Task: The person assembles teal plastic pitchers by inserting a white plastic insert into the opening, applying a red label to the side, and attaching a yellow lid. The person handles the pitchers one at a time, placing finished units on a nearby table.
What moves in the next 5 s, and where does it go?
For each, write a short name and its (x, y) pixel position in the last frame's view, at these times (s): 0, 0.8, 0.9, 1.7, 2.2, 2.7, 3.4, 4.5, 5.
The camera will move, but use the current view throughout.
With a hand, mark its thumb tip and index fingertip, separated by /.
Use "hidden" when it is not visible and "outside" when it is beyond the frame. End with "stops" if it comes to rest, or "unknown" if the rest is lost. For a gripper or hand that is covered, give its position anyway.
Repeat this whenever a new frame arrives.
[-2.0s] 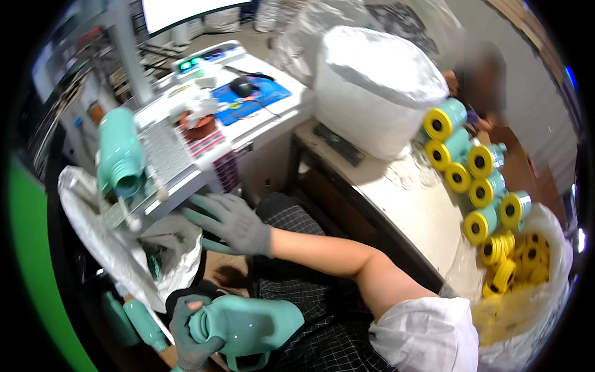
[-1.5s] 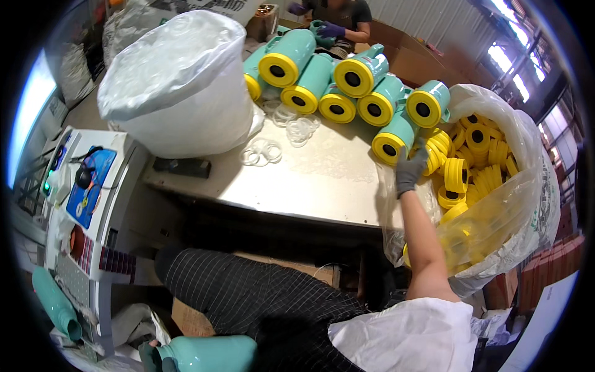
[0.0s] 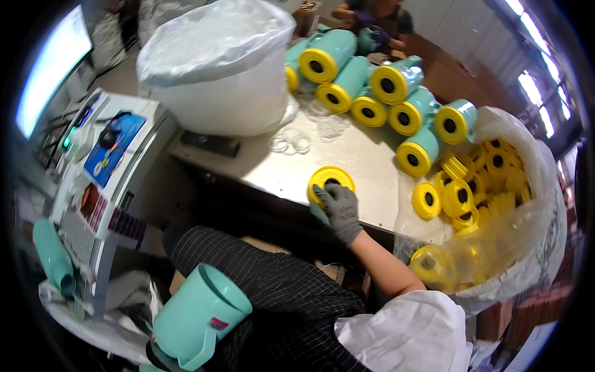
teal plastic pitcher: (200, 314) (208, 313) (210, 312) (219, 312) (206, 322) (323, 135) hidden hidden hidden
teal plastic pitcher: hidden outside outside outside outside outside outside (167, 342) (200, 332)
yellow round lid: (331, 185) (215, 270) (218, 271) (220, 273) (220, 274) hidden hidden hidden hidden
teal plastic scrap piece: hidden hidden hidden hidden hidden hidden hidden (183, 301) (234, 308)
left hand: (167, 338)/(153, 332) (186, 337)/(192, 328) (188, 336)/(193, 325) (198, 336)/(201, 323) (176, 357)/(183, 351) (197, 323)/(163, 304) (180, 355)/(169, 361) (215, 359)/(165, 358) (249, 308)/(205, 278)
right hand: (320, 204)/(318, 187) (236, 301)/(213, 268) (236, 299)/(215, 264) (248, 304)/(221, 276) (236, 290)/(225, 273) (324, 147)/(299, 143) (236, 224)/(229, 219) (215, 353)/(162, 291) (257, 305)/(235, 305)

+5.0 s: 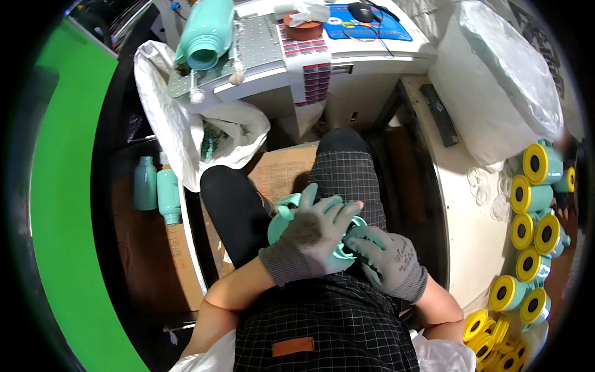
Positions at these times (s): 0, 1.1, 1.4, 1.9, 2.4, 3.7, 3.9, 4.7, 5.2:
teal plastic pitcher: (307, 232) (272, 223) (277, 222) (287, 228) (271, 232) (337, 216) (340, 215) (304, 223) (302, 227)
white plastic ring: hidden hidden hidden hidden hidden (472, 171) (366, 177) hidden hidden
teal plastic scrap piece: (348, 244) hidden hidden hidden (261, 133) hidden hidden hidden hidden
left hand: (350, 253)/(358, 199) (330, 250)/(331, 192) (345, 250)/(350, 192) (355, 255)/(357, 204) (333, 259)/(326, 211) (341, 227)/(347, 174) (346, 226)/(351, 179) (298, 203)/(305, 187) (310, 198)/(312, 188)
right hand: (366, 261)/(354, 244) (333, 245)/(323, 224) (352, 243)/(341, 226) (359, 244)/(356, 235) (271, 144)/(291, 104) (462, 173)/(466, 169) (374, 198)/(377, 188) (304, 232)/(313, 216) (307, 239)/(318, 223)

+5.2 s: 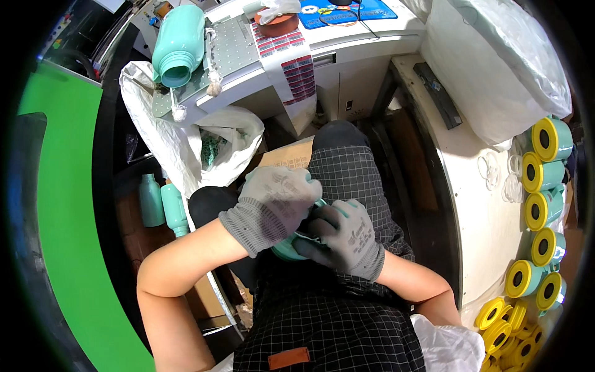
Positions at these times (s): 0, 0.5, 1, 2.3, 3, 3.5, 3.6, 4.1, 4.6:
teal plastic pitcher: (178, 44) (178, 44) (178, 44) (178, 44) (178, 44) (157, 49) (156, 56) (275, 235) (263, 224)
teal plastic pitcher: (296, 237) (358, 248) (410, 160) (391, 181) (381, 187) (388, 108) (384, 89) (152, 54) (158, 56)
red barcode label: hidden hidden hidden (294, 163) (354, 164) (372, 55) (357, 35) hidden hidden
strip of red labels: (292, 73) (292, 73) (278, 72) (291, 67) stops
left hand: (302, 204)/(304, 194) (346, 256)/(336, 208) (289, 99)/(280, 98) (295, 166)/(290, 159) (319, 167)/(300, 160) (179, 83)/(178, 55) (173, 96)/(159, 65) (290, 208)/(281, 185) (276, 215)/(260, 177)
right hand: (304, 247)/(313, 230) (402, 255)/(403, 228) (448, 233)/(453, 198) (388, 250)/(436, 213) (384, 251)/(431, 218) (416, 194)/(462, 150) (405, 169)/(458, 124) (198, 77)/(171, 34) (196, 81)/(169, 63)

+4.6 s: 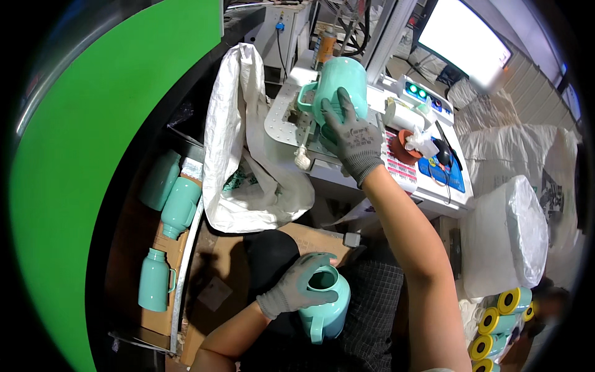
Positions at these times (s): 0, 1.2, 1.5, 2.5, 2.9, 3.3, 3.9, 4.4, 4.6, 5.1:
teal plastic pitcher: (324, 302) (343, 309) (348, 283) (388, 312) (364, 323) (419, 322) (508, 341) (507, 345) (507, 347) (506, 352)
teal plastic pitcher: (180, 206) (180, 206) (180, 206) (180, 206) (180, 206) (180, 206) (180, 206) (180, 206) (184, 204) (185, 227)
yellow round lid: hidden outside (452, 352) (435, 318) (396, 350) (448, 325) (502, 338) (502, 343) (502, 346) (502, 351)
red barcode label: hidden hidden (341, 289) (387, 309) (360, 348) (422, 331) hidden hidden hidden hidden
left hand: (335, 299)/(336, 262) (322, 267)/(321, 241) (285, 238)/(297, 236) (305, 278)/(305, 270) (319, 273)/(333, 269) (362, 295)/(364, 275) (348, 303)/(351, 289) (209, 240)/(199, 235) (201, 225)/(183, 218) (183, 256)/(164, 243)
right hand: (328, 139)/(324, 103) outside (459, 355)/(459, 350) (418, 337)/(428, 317) (480, 331)/(469, 286) (436, 337)/(441, 324) (511, 347)/(512, 339) (418, 304)/(417, 295) (399, 299)/(398, 292) (340, 297)/(340, 280)

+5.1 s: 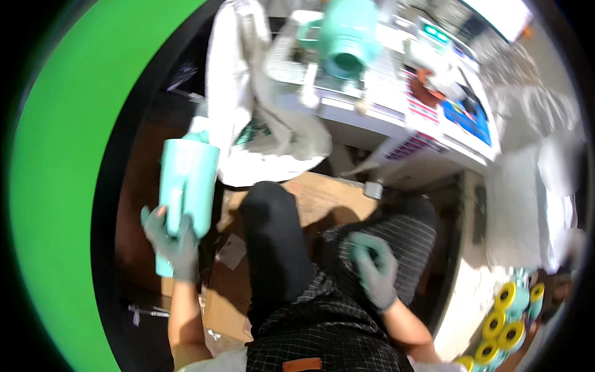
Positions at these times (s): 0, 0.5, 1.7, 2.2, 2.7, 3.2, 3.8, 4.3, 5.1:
teal plastic pitcher: (188, 186) (394, 278) (371, 298) (402, 291) (393, 289) (391, 294) (379, 282) (371, 284) (415, 306)
white plastic ring: hidden hidden hidden hidden (475, 295) (411, 260) (383, 256) hidden hidden
teal plastic scrap piece: hidden (394, 273) (440, 236) hidden hidden hidden hidden hidden hidden
left hand: (189, 217)/(169, 206) (367, 296)/(383, 257) (381, 322)/(407, 285) (381, 302)/(407, 259) (383, 286)/(402, 248) (373, 286)/(409, 252) (368, 283)/(368, 273) (378, 259)/(381, 248) (402, 292)/(419, 266)
right hand: (356, 255)/(357, 236) (399, 297)/(383, 295) (424, 237)/(455, 211) (432, 267)/(431, 263) (471, 293)/(472, 295) (433, 259)/(423, 240) (371, 295)/(381, 274) (351, 281)/(365, 264) (396, 316)/(417, 299)

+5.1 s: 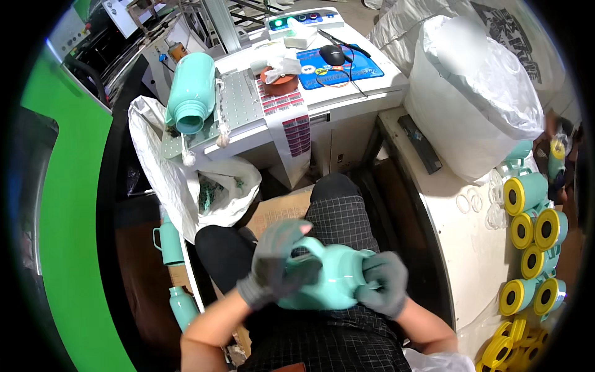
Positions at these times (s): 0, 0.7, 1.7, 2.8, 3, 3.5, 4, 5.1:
teal plastic pitcher: (192, 91) (192, 91) (192, 91) (192, 91) (183, 91) (267, 278) (262, 275) (284, 262)
teal plastic pitcher: (327, 277) (383, 210) (379, 211) (402, 193) (362, 145) (188, 94) (193, 91) (193, 91)
red barcode label: hidden hidden (286, 121) (400, 156) (344, 99) hidden hidden hidden
left hand: (323, 267)/(320, 238) (284, 124)/(278, 113) (284, 128)/(280, 123) (222, 151)/(204, 128) (194, 132)/(201, 113) (284, 277)/(258, 235) (273, 280)/(250, 244) (276, 239)/(274, 205)
right hand: (349, 291)/(362, 266) (392, 267)/(427, 233) (377, 272)/(419, 237) (426, 249)/(442, 216) (407, 205)/(426, 164) (208, 135)/(187, 103) (206, 137)/(189, 114) (499, 329)/(507, 323)

